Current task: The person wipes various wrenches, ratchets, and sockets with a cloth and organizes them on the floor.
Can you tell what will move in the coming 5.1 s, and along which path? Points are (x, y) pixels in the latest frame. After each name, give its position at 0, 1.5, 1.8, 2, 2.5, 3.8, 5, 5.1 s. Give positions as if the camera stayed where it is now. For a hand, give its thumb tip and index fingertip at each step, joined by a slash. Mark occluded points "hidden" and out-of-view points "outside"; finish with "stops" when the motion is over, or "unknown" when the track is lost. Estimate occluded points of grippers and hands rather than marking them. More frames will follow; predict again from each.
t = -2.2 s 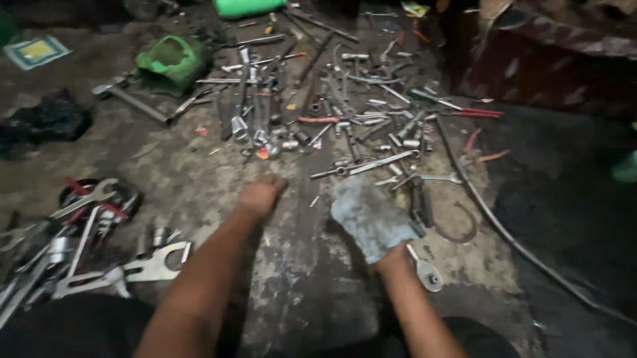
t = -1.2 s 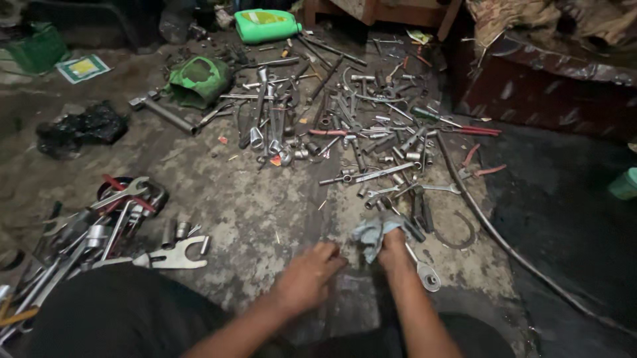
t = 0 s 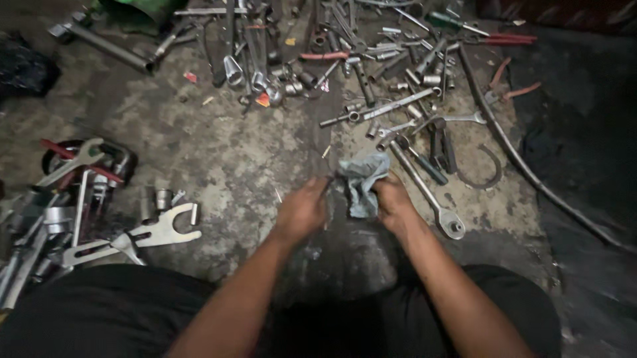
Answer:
light blue cloth: (362, 179) (360, 189) (363, 189) (366, 189) (370, 182) (399, 176) (360, 171) (366, 179)
small silver socket: hidden (329, 170) (342, 178) (344, 182) (353, 172) hidden hidden hidden
left hand: (321, 196)/(328, 178) (343, 161)/(333, 176) (332, 160)/(335, 186) (340, 164)/(343, 186) (350, 155)/(347, 181) (12, 239)/outside (373, 236)/(368, 223) (386, 247)/(375, 233)
right hand: (365, 179)/(359, 166) (358, 182)/(352, 174) (358, 183)/(352, 169) (358, 183)/(352, 175) (364, 170)/(359, 165) (402, 150)/(395, 146) (362, 190)/(353, 169) (357, 194)/(348, 175)

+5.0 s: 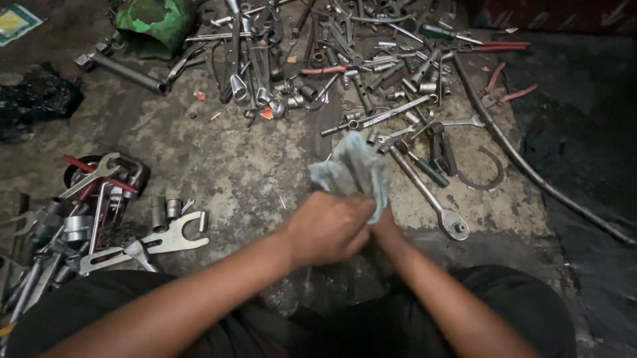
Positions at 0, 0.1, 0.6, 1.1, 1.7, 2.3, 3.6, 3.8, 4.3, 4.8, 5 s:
light blue cloth: (353, 171) (359, 179) (570, 133) (562, 161) (547, 153) (443, 167) (396, 151) (406, 142) (416, 136) (409, 140) (413, 142)
large silver ratchet wrench: (430, 196) (430, 196) (430, 196) (436, 185) (425, 183) (385, 149) (399, 146) (411, 140) (431, 131) (428, 124) (435, 124)
left hand: (363, 228)/(358, 216) (375, 238)/(365, 225) (373, 257)/(361, 243) (431, 163)/(430, 157) (411, 181)/(412, 176) (371, 168)/(374, 190) (382, 166)/(389, 169) (379, 168)/(387, 157) (376, 167)/(388, 159) (343, 139)/(393, 150) (337, 143)/(376, 152)
right hand: (359, 191)/(350, 172) (355, 195)/(346, 178) (585, 81)/(571, 86) (586, 118)/(570, 128) (569, 115)/(556, 126) (430, 135)/(419, 139) (403, 161)/(397, 160) (416, 144)/(414, 143) (424, 133)/(412, 128) (407, 143)/(396, 138) (405, 142)/(397, 140)

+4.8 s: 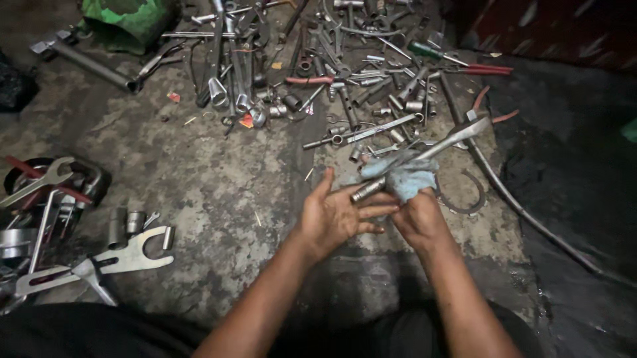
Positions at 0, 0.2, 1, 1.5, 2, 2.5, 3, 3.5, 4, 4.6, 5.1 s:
light blue cloth: (400, 175) (405, 177) (358, 209) (346, 207) (339, 248) (308, 221) (349, 282) (367, 213) (353, 221) (340, 244) (345, 246)
large silver ratchet wrench: (420, 159) (427, 159) (342, 178) (328, 173) (289, 183) (270, 192) (250, 175) (232, 177) (257, 175) (288, 190) (304, 203)
left hand: (331, 169)/(383, 185) (322, 171)/(363, 181) (340, 178)/(354, 169) (306, 170)/(325, 169) (275, 155)/(285, 184) (251, 157)/(265, 180) (209, 130)/(225, 159) (187, 135)/(209, 166) (222, 136)/(240, 167) (266, 144)/(274, 178) (296, 159)/(298, 192)
right hand: (398, 178)/(387, 172) (395, 177)/(387, 173) (357, 213)/(353, 189) (354, 208)/(362, 194) (328, 267)/(317, 262) (319, 235)/(319, 219) (360, 256)/(333, 259) (402, 193)/(366, 183) (384, 199)/(349, 190) (355, 232)/(338, 224) (344, 236)/(333, 236)

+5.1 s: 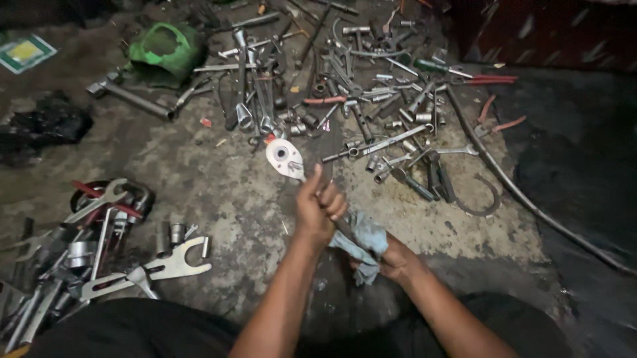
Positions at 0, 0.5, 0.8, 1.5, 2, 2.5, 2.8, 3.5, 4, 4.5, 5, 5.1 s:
light blue cloth: (362, 244) (354, 236) (369, 231) (378, 213) (426, 187) (394, 203) (377, 219) (398, 203) (407, 198) (433, 185) (450, 188) (437, 189)
large silver ratchet wrench: (322, 204) (330, 202) (340, 186) (361, 163) (427, 151) (378, 153) (338, 176) (398, 180) (405, 197) (430, 194) (425, 204) (416, 203)
left hand: (314, 164)/(317, 192) (334, 174)/(337, 197) (311, 170)/(353, 175) (330, 179)/(371, 175) (404, 206)/(411, 196) (355, 175)/(363, 177) (348, 182)/(353, 193) (377, 186)/(383, 175) (349, 179)/(361, 185) (408, 233)/(405, 232) (419, 242)/(411, 243) (415, 237)/(408, 235)
right hand: (361, 234)/(351, 236) (348, 235)/(344, 231) (358, 221)/(358, 223) (379, 195)/(370, 200) (420, 180)/(413, 187) (390, 194)/(385, 189) (368, 216)/(365, 220) (394, 205)/(394, 187) (409, 193)/(407, 182) (446, 173)/(446, 170) (462, 169)/(442, 168) (456, 170)/(440, 169)

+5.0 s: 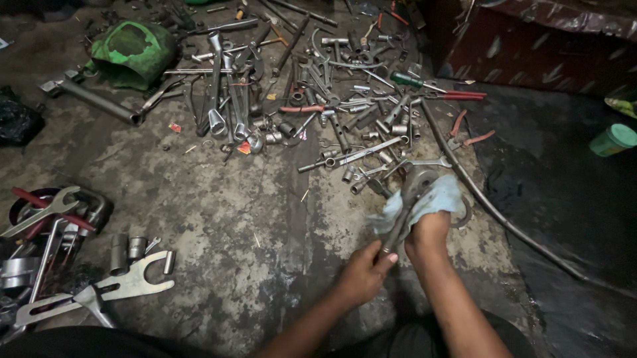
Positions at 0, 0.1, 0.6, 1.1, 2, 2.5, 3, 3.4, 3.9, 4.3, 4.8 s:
light blue cloth: (426, 202) (413, 202) (425, 198) (417, 199) (436, 215) (432, 218) (387, 209) (393, 209) (405, 219) (407, 196) (392, 181)
large silver ratchet wrench: (401, 217) (393, 216) (392, 215) (370, 201) (400, 229) (397, 212) (377, 192) (382, 203) (369, 211) (361, 198) (351, 194)
left hand: (394, 256)/(387, 256) (391, 251)/(384, 248) (376, 240)/(365, 235) (350, 224)/(340, 219) (378, 253)/(365, 253) (351, 220)/(344, 218) (348, 221)/(339, 217) (354, 229)/(346, 228) (340, 226)/(335, 221) (330, 219)/(327, 214) (326, 216)/(321, 213)
right hand: (437, 183)/(418, 181) (432, 184)/(416, 183) (440, 178)/(426, 183) (439, 177)/(413, 168) (454, 189)/(441, 207) (444, 173)/(423, 183) (406, 190)/(400, 194) (426, 192)/(398, 180) (412, 188)/(400, 189) (435, 174)/(414, 168) (402, 195)/(391, 161)

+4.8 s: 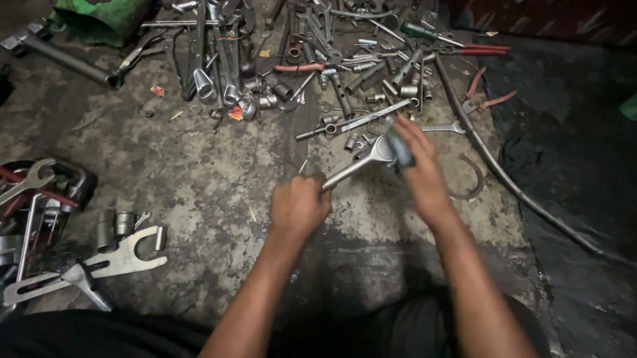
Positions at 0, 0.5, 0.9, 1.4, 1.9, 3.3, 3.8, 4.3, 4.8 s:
light blue cloth: (400, 151) (391, 160) (387, 168) (451, 158) (439, 174) (367, 168) (365, 170) (378, 160) (370, 168)
large silver ratchet wrench: (353, 168) (362, 181) (359, 182) (66, 205) outside (126, 227) stops
left hand: (326, 190)/(320, 186) (328, 199)/(326, 201) (340, 199)/(331, 196) (133, 177)/(90, 199) outside (361, 160)/(362, 152) (359, 157)/(357, 149) (378, 169)/(376, 155) (354, 159)/(356, 155)
right hand: (411, 167)/(400, 128) (400, 154)/(411, 147) (403, 151)/(412, 150) (479, 145)/(476, 149) (471, 154)/(469, 160) (375, 167)/(365, 164) (371, 168)/(366, 172) (388, 160)/(386, 163) (391, 161)/(396, 166)

